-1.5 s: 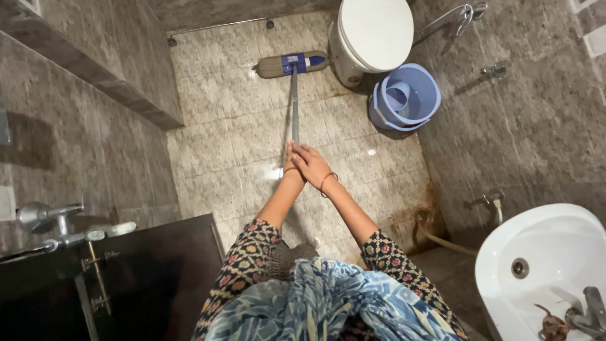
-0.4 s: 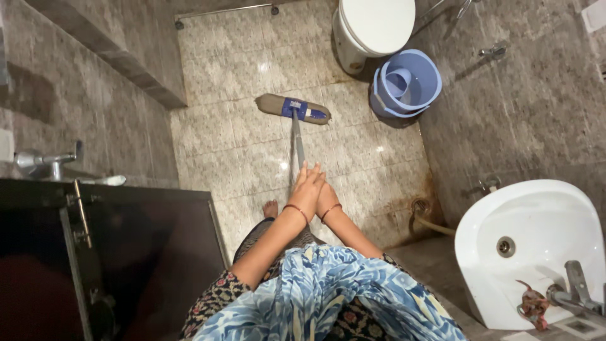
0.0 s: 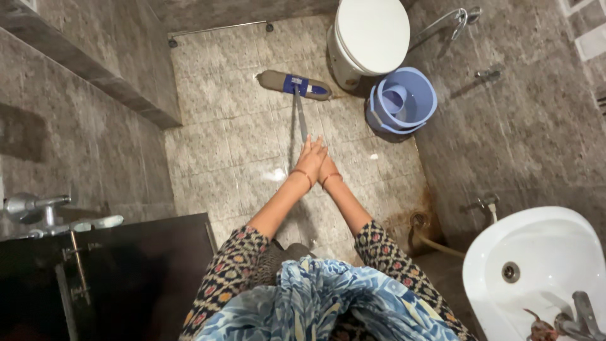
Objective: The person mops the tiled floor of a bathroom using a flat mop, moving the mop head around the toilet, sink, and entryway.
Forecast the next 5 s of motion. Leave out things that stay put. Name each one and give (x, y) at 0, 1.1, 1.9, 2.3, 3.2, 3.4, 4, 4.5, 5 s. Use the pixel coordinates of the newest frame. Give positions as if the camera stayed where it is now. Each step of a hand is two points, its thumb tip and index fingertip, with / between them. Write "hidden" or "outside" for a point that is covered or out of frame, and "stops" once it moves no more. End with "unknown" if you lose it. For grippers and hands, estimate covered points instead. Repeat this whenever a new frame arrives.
flat mop with blue and grey head and grey handle: (297, 92) (300, 163) (288, 78) (286, 44) (298, 157) (298, 166) (296, 116) (296, 57) (297, 90)
left hand: (319, 158)/(326, 146) (346, 261)/(363, 250) (322, 154)/(331, 138) (298, 103)/(297, 93) (326, 257)/(324, 247) (322, 262)/(325, 257) (305, 223)/(314, 201) (305, 152)/(317, 132) (312, 191)/(319, 171)
right hand: (306, 156)/(306, 143) (339, 238)/(326, 234) (314, 128)/(304, 125) (294, 93)/(285, 93) (329, 246)/(322, 229) (324, 265)/(325, 240) (316, 199)/(317, 187) (321, 123)/(322, 114) (323, 175)/(327, 170)

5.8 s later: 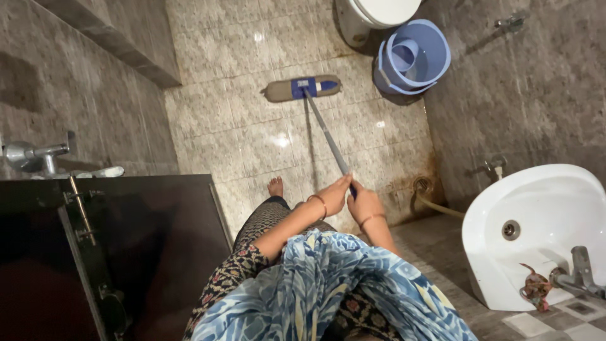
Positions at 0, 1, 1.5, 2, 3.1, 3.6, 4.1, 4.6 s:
flat mop with blue and grey head and grey handle: (308, 95) (306, 30) (305, 114) (304, 89) (298, 32) (305, 108) (305, 76) (298, 31)
left hand: (341, 195)/(350, 175) (315, 155)/(316, 134) (331, 207)/(344, 190) (323, 190)/(333, 173) (305, 155)/(310, 137) (332, 209)/(350, 198) (324, 187)/(328, 170) (298, 174)/(301, 155)
right hand: (350, 196)/(352, 181) (339, 118)/(337, 110) (343, 219)/(342, 196) (338, 190)/(338, 174) (329, 132)/(328, 120) (344, 226)/(346, 203) (337, 186)/(339, 169) (334, 118)/(332, 103)

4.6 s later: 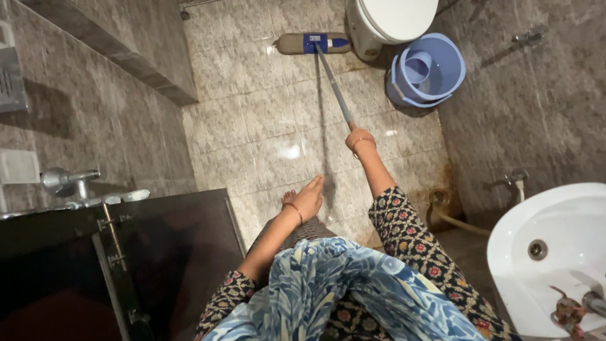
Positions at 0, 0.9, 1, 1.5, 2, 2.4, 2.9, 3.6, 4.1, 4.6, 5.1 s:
flat mop with blue and grey head and grey handle: (319, 50) (355, 167) (356, 167) (361, 110) (356, 117) (345, 182) (353, 161) (368, 110) (331, 188) (324, 169) (325, 103)
left hand: (320, 197)/(322, 177) (367, 258)/(385, 244) (366, 258)/(382, 243) (349, 249)/(354, 226) (330, 263)/(333, 242) (338, 286)/(349, 267) (346, 273)/(359, 254) (332, 265)/(340, 243) (342, 282)/(354, 260) (343, 277)/(352, 252) (318, 262)/(318, 237)
right hand: (355, 137)/(352, 121) (379, 291)/(381, 266) (377, 290)/(380, 263) (386, 206)/(387, 188) (377, 209)/(377, 192) (371, 300)/(376, 275) (366, 274)/(371, 253) (379, 205)/(379, 185) (362, 299)/(361, 269) (358, 282)/(359, 257) (359, 194)/(353, 176)

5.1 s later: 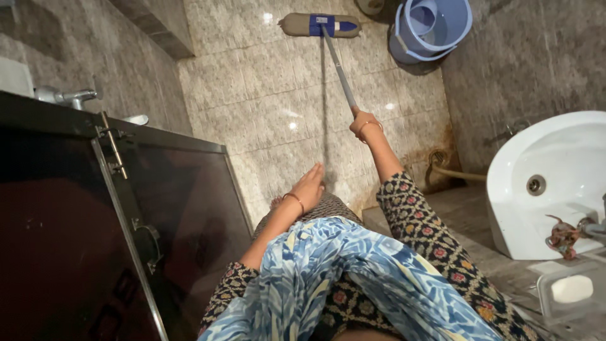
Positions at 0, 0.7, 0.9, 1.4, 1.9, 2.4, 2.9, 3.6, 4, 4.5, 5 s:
flat mop with blue and grey head and grey handle: (325, 32) (309, 129) (303, 142) (289, 82) (280, 42) (280, 140) (267, 113) (250, 62) (257, 147) (237, 127) (213, 67)
left hand: (321, 188)/(320, 165) (342, 218)/(357, 197) (343, 230)/(362, 210) (323, 201)/(324, 176) (298, 196)/(295, 174) (327, 225)/(339, 201) (317, 224)/(327, 202) (287, 204)/(285, 182) (318, 219)/(330, 195) (307, 207)/(310, 185) (283, 203)/(279, 182)
right hand: (358, 125)/(353, 111) (365, 239)/(361, 210) (362, 256)/(364, 228) (340, 172)/(339, 158) (326, 137)/(320, 117) (353, 247)/(340, 212) (345, 220)/(335, 195) (311, 149)/(301, 131) (348, 241)/(332, 211) (328, 205)/(317, 181) (280, 142)/(271, 127)

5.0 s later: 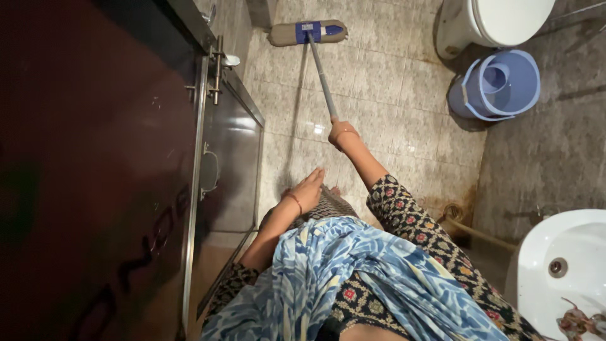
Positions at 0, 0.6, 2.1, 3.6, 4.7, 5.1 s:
flat mop with blue and grey head and grey handle: (311, 40) (322, 106) (338, 81) (356, 74) (391, 20) outside
left hand: (319, 189)/(322, 170) (353, 205)/(369, 190) (353, 189)/(369, 170) (353, 194)/(364, 176) (364, 165)/(371, 143) (368, 140)/(371, 118)
right hand: (338, 134)/(334, 117) (371, 226)/(368, 198) (377, 197)/(379, 174) (379, 181)/(381, 164) (392, 120)/(395, 109) (413, 76)/(414, 64)

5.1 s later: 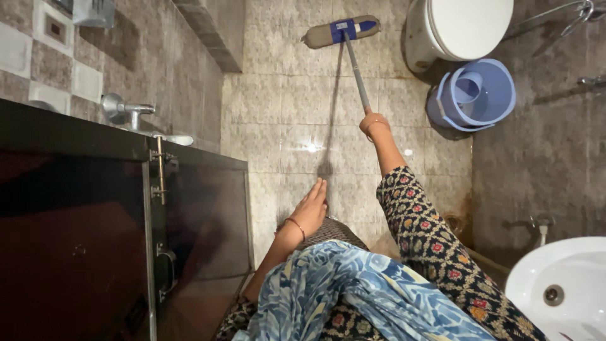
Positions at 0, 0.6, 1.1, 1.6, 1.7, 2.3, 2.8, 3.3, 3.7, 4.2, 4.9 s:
flat mop with blue and grey head and grey handle: (347, 38) (335, 123) (335, 141) (361, 44) (364, 33) (360, 91) (343, 152) (369, 77) (375, 60) (349, 132) (352, 93)
left hand: (324, 207)/(324, 182) (340, 227)/(350, 205) (343, 251)/(354, 232) (327, 197)/(332, 174) (323, 195)/(326, 171) (334, 221)/(344, 200) (346, 266)/(362, 242) (335, 220)/(348, 199) (326, 201)/(332, 175) (343, 221)/(357, 201) (346, 201)/(359, 181)
right hand: (368, 121)/(369, 106) (355, 228)/(360, 207) (351, 257)/(356, 235) (369, 124)/(369, 115) (377, 112)/(377, 102) (377, 188)/(379, 175) (356, 270)/(363, 248) (377, 166)/(382, 155) (379, 147)/(379, 133) (358, 235)/(369, 213) (359, 197)/(364, 180)

